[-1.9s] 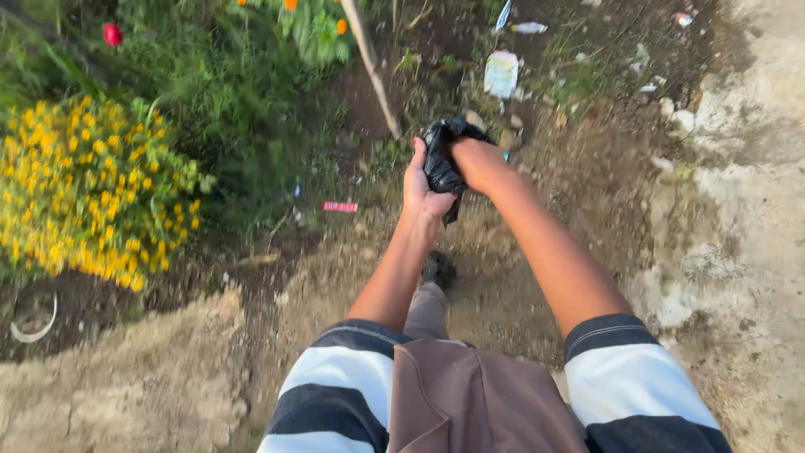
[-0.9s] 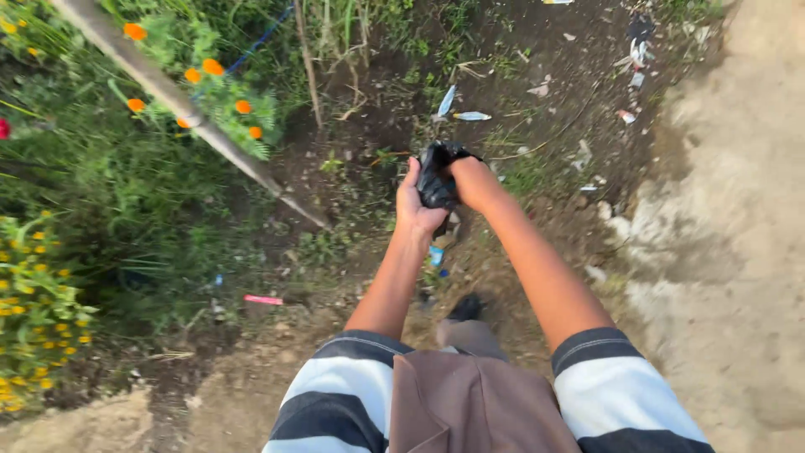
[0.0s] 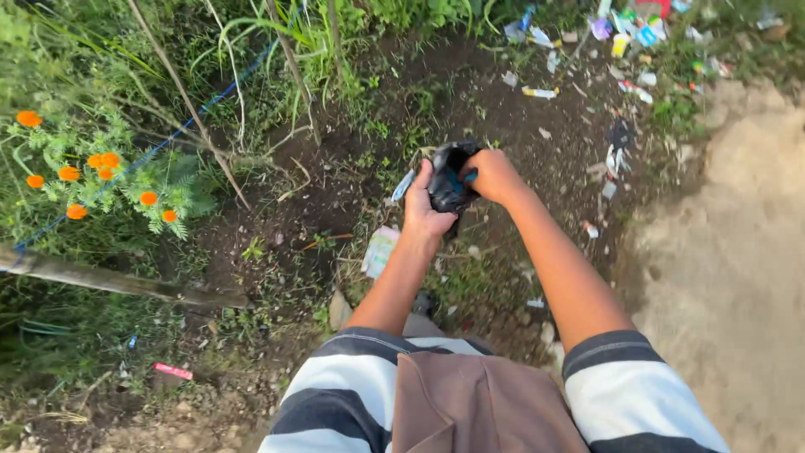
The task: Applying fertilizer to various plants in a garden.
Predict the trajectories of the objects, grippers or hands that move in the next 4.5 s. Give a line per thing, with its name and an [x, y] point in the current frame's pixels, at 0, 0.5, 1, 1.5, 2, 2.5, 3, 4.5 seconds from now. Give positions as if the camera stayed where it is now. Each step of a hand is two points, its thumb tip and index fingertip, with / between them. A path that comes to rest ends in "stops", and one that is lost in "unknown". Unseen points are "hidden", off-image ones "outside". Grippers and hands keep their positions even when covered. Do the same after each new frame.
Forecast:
black plastic bag of blue fertilizer: [450, 177] [502, 90] [515, 53] [478, 24] [458, 3] [446, 18] [436, 17] [415, 51]
left hand: [424, 158]/[445, 156] [480, 76]/[496, 75] [493, 45]/[508, 41] [458, 21]/[471, 15] [439, 2]/outside [430, 22]/[440, 18] [423, 23]/[430, 21] [405, 64]/[409, 57]
right hand: [472, 182]/[460, 177] [504, 101]/[499, 96] [518, 69]/[508, 65] [486, 35]/[478, 30] outside outside [444, 2]/[440, 2] [418, 39]/[412, 44]

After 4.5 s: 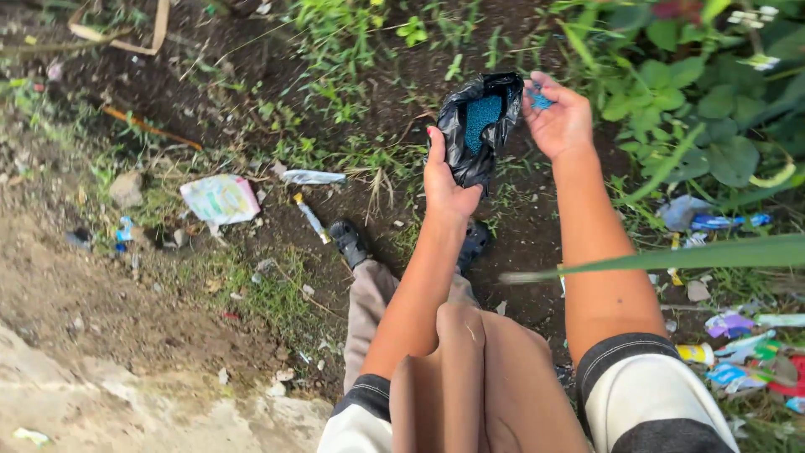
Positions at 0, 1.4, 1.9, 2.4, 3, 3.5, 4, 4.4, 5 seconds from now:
black plastic bag of blue fertilizer: [478, 127] [283, 157] [228, 170] [184, 171] [159, 161] [142, 153] [107, 163] [67, 152] outside
left hand: [431, 127]/[461, 120] [255, 165]/[274, 151] [202, 179]/[222, 163] [161, 184]/[178, 167] [142, 182]/[157, 165] [130, 179]/[141, 161] [100, 187]/[109, 169] [60, 177]/[68, 157] outside/[0, 176]
right hand: [547, 90]/[537, 74] [306, 158]/[295, 153] [256, 164]/[248, 160] [157, 120]/[154, 122] [202, 21]/[202, 5] [145, 72]/[143, 70] [91, 48]/[99, 48] [22, 47]/[20, 31] [33, 174]/[29, 174]

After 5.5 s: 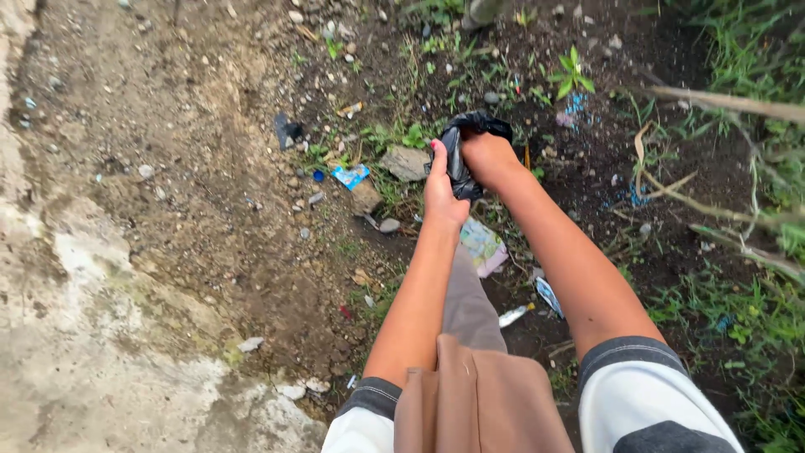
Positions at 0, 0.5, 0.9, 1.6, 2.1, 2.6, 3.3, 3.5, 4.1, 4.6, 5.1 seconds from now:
black plastic bag of blue fertilizer: [464, 151] [450, 61] outside outside outside outside outside outside outside outside outside
left hand: [435, 142]/[458, 137] [415, 51]/[443, 46] outside outside outside outside outside outside outside outside outside
right hand: [473, 156]/[468, 149] [466, 80]/[456, 68] [444, 0]/outside outside outside outside outside outside outside outside outside

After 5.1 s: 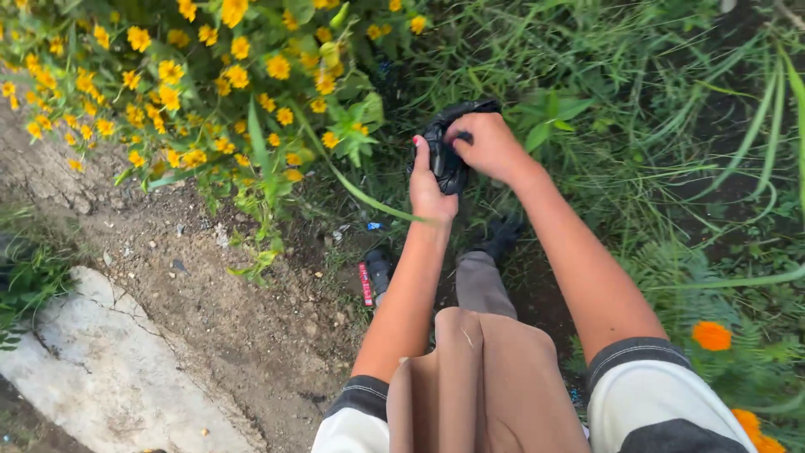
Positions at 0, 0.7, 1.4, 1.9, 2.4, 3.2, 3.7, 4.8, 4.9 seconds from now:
black plastic bag of blue fertilizer: [450, 147] [545, 130] [573, 103] [588, 85] [660, 115] [804, 171] outside outside outside
left hand: [416, 138]/[438, 133] [513, 110]/[538, 109] [537, 85]/[560, 84] [554, 62]/[575, 66] [644, 84]/[659, 98] outside outside outside outside
right hand: [457, 143]/[449, 138] [542, 131]/[534, 120] [664, 47]/[658, 27] [707, 67]/[710, 49] [662, 123]/[667, 108] [773, 167]/[770, 165] outside outside outside

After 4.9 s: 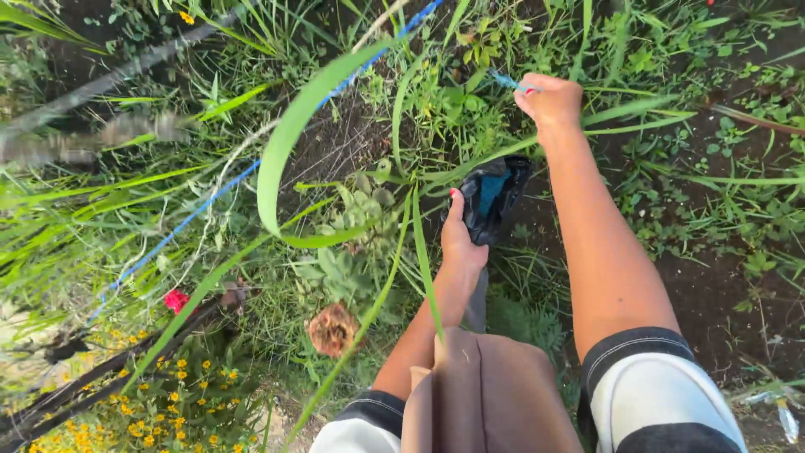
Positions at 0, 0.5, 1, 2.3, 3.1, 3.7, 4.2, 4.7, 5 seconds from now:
black plastic bag of blue fertilizer: [491, 195] [499, 166] [531, 142] outside outside outside outside outside outside
left hand: [455, 191]/[475, 187] [462, 163]/[482, 158] [496, 132]/[521, 129] [790, 48]/outside outside outside outside outside outside
right hand: [523, 94]/[522, 77] [557, 79]/[547, 67] [531, 144]/[527, 134] [804, 73]/outside outside outside outside outside outside

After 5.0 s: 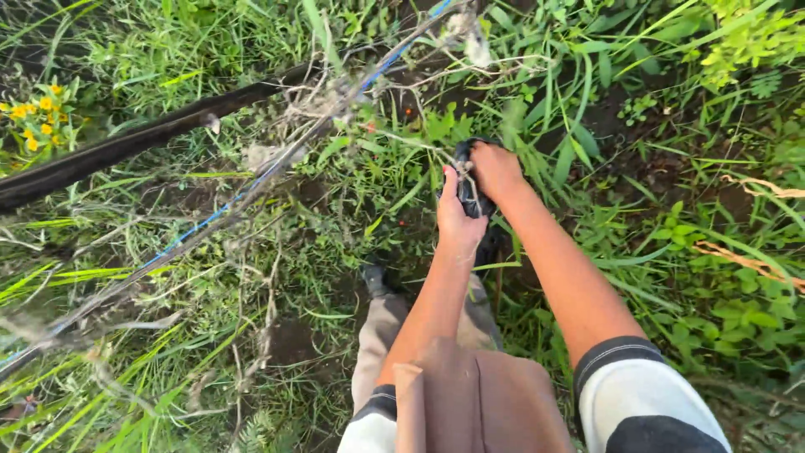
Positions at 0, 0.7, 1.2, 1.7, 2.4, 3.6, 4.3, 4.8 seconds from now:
black plastic bag of blue fertilizer: [470, 179] [489, 146] [487, 138] [499, 134] [525, 144] [543, 185] [498, 233] [383, 329]
left hand: [449, 168]/[468, 162] [455, 135]/[478, 129] [452, 133]/[472, 129] [468, 126]/[488, 122] [499, 121]/[521, 122] [512, 161]/[536, 164] [454, 200]/[484, 198] [313, 299]/[355, 294]
right hand: [477, 164]/[475, 163] [532, 122]/[516, 121] [531, 59]/[525, 50] [515, 133]/[507, 125] [521, 133]/[521, 136] [568, 168]/[563, 158] [549, 185]/[535, 177] [433, 270]/[419, 258]

